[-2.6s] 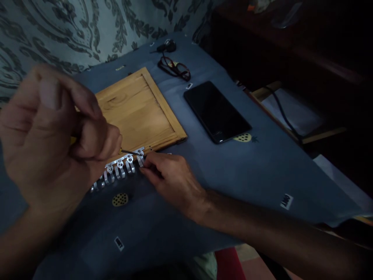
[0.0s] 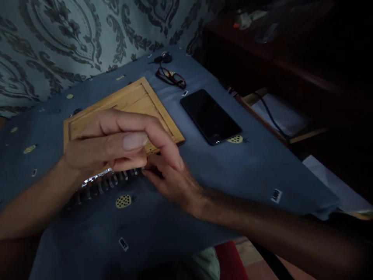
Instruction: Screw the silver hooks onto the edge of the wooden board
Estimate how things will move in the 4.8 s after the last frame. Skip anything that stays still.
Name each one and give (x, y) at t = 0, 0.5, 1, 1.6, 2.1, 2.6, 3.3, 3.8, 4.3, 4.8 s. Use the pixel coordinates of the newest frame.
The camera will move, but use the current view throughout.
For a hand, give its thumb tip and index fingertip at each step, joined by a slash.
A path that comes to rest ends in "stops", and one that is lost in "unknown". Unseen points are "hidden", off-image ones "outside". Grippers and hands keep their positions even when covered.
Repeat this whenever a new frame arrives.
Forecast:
yellow-handled screwdriver: hidden (115, 146) (116, 145) (115, 146) (103, 146) (108, 146) (91, 146) (97, 139) (102, 140) (111, 139)
left hand: (141, 129)/(172, 158) (117, 94)/(148, 107) (115, 104)/(137, 99) (133, 112)/(156, 108) (94, 112)/(108, 99) (98, 113)/(115, 103) (85, 112)/(91, 100) (86, 111)/(98, 98) (96, 113)/(108, 98) (111, 113)/(125, 102)

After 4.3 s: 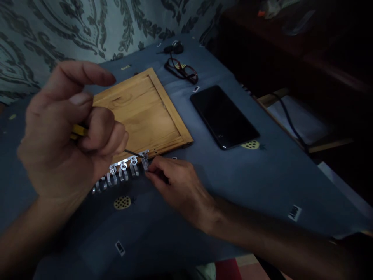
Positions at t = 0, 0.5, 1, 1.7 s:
yellow-handled screwdriver: (99, 139) (110, 139) (124, 143) (116, 141)
left hand: (93, 105)/(108, 86) (111, 107)/(130, 92) (123, 87)/(170, 101) (101, 82)/(137, 99)

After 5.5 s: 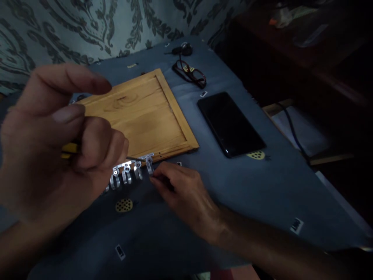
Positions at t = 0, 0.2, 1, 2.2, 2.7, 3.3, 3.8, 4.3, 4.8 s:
yellow-handled screwdriver: hidden (102, 151) (115, 155) hidden outside outside (109, 141) (106, 143) (103, 145)
right hand: (154, 177)/(152, 182) (154, 177)/(152, 182) (151, 178)/(152, 184) (149, 176)/(155, 180) (150, 163)/(165, 170) (43, 207)/(51, 210) (116, 142)/(122, 144) (116, 144)/(118, 143) (106, 161)/(108, 163)

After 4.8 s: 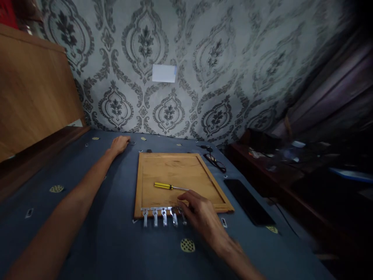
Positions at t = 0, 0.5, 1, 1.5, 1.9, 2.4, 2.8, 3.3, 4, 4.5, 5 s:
silver metal hook: (132, 143) (128, 144) (128, 146) (125, 147) (172, 187) (220, 273) outside outside (218, 217) (213, 213) (214, 212)
left hand: (131, 145)/(130, 140) (129, 148)/(128, 143) (130, 147)/(130, 142) (128, 148)/(127, 145) (162, 187)/(162, 191) (212, 271)/(201, 271) outside/(220, 271) outside (207, 200)/(204, 207) (205, 202)/(206, 209) (204, 202)/(206, 210)
right hand: (181, 200)/(176, 202) (178, 203)/(176, 209) (185, 204)/(182, 211) (182, 207)/(179, 214) (178, 204)/(173, 196) outside/(219, 278) outside outside (221, 226)/(223, 234) (217, 221)/(221, 230) (218, 220)/(222, 229)

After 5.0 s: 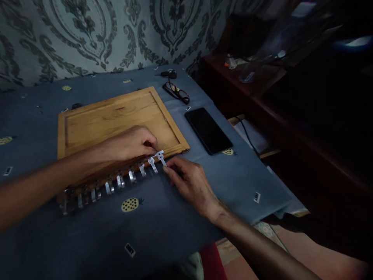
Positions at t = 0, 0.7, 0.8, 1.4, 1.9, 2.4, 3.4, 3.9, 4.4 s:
left hand: (151, 152)/(155, 159) (150, 152)/(153, 159) (150, 152)/(153, 159) (151, 152)/(152, 160) (153, 151)/(158, 156) (152, 150)/(159, 154) (153, 150)/(157, 156) (152, 150)/(157, 157) (135, 134)/(136, 139)
right hand: (164, 167)/(167, 175) (163, 168)/(164, 173) (163, 169)/(164, 173) (161, 167)/(165, 173) (165, 169)/(165, 158) (166, 170)/(162, 162) stops

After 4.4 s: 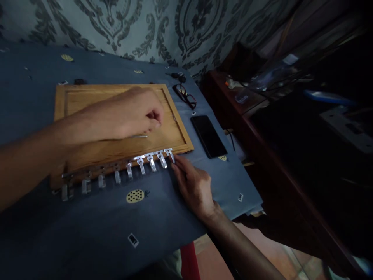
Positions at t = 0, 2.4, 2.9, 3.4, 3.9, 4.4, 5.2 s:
small screw: hidden (6, 58) (128, 123) (165, 146) hidden hidden hidden
left hand: (153, 126)/(152, 132) (11, 66)/outside (129, 124)/(124, 121) (164, 147)/(162, 148) (167, 149)/(167, 152) stops

